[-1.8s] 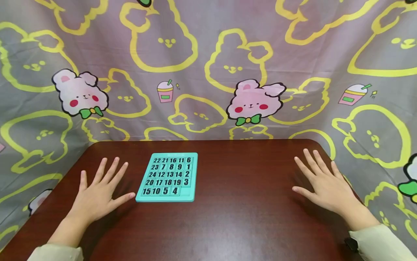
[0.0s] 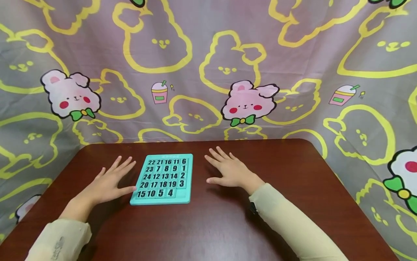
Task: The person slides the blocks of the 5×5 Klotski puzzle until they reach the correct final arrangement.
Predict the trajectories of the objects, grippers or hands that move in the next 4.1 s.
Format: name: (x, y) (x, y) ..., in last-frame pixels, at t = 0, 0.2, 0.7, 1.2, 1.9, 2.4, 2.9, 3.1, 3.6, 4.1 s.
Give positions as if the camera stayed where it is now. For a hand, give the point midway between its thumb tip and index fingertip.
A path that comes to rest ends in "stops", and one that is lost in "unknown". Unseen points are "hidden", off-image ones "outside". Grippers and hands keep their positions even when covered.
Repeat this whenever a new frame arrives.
turquoise sliding number puzzle: (164, 178) (164, 178) (164, 178) (163, 179) (164, 178) (165, 180) (168, 182) (171, 183) (180, 185) (190, 188)
left hand: (136, 175) (137, 177) (140, 179) (141, 181) (144, 183) (144, 184) (147, 187) (149, 187) (158, 191) (167, 194)
right hand: (206, 169) (198, 170) (189, 174) unknown

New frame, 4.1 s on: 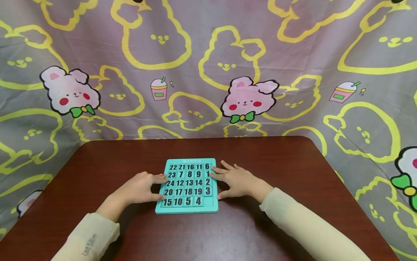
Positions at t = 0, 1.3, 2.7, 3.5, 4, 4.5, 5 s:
turquoise sliding number puzzle: (189, 185) (214, 190) hidden hidden hidden hidden hidden
left hand: (167, 191) (193, 196) (199, 197) (222, 216) (229, 222) (236, 223) (229, 219)

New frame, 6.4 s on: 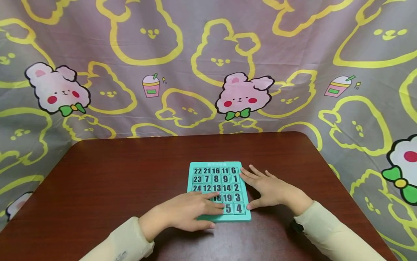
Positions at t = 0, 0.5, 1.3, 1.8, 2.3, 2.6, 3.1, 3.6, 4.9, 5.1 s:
left hand: (219, 220) (200, 218) (210, 222) (207, 216) (188, 214) (190, 217) (196, 222) (204, 222) (195, 212) (195, 216)

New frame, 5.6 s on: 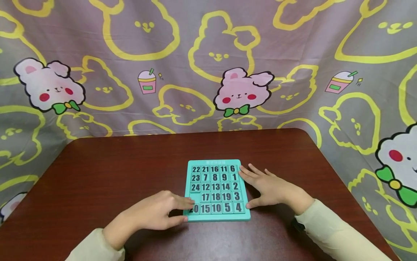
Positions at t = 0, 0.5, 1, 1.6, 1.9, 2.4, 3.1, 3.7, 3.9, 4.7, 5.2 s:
left hand: (192, 213) (194, 197) (194, 197) (193, 208) (193, 204) (193, 188) (193, 189) (192, 197) (191, 195) (197, 176) (197, 181)

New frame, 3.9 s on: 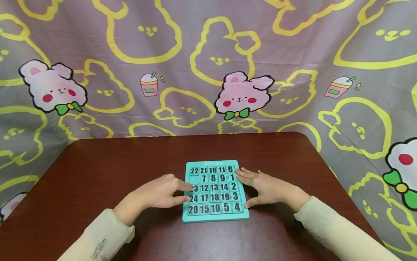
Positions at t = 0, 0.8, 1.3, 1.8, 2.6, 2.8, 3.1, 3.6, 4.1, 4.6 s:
left hand: (192, 196) (198, 178) (197, 183) (196, 189) (207, 180) (209, 179) (208, 179) (200, 180) (207, 178) (216, 179)

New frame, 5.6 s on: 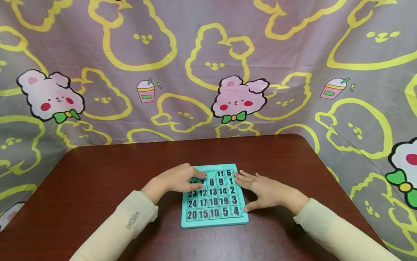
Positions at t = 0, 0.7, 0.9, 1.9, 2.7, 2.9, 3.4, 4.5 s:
left hand: (206, 183) (221, 182) (224, 182) (219, 184) (227, 182) (229, 182) (229, 183) (222, 184)

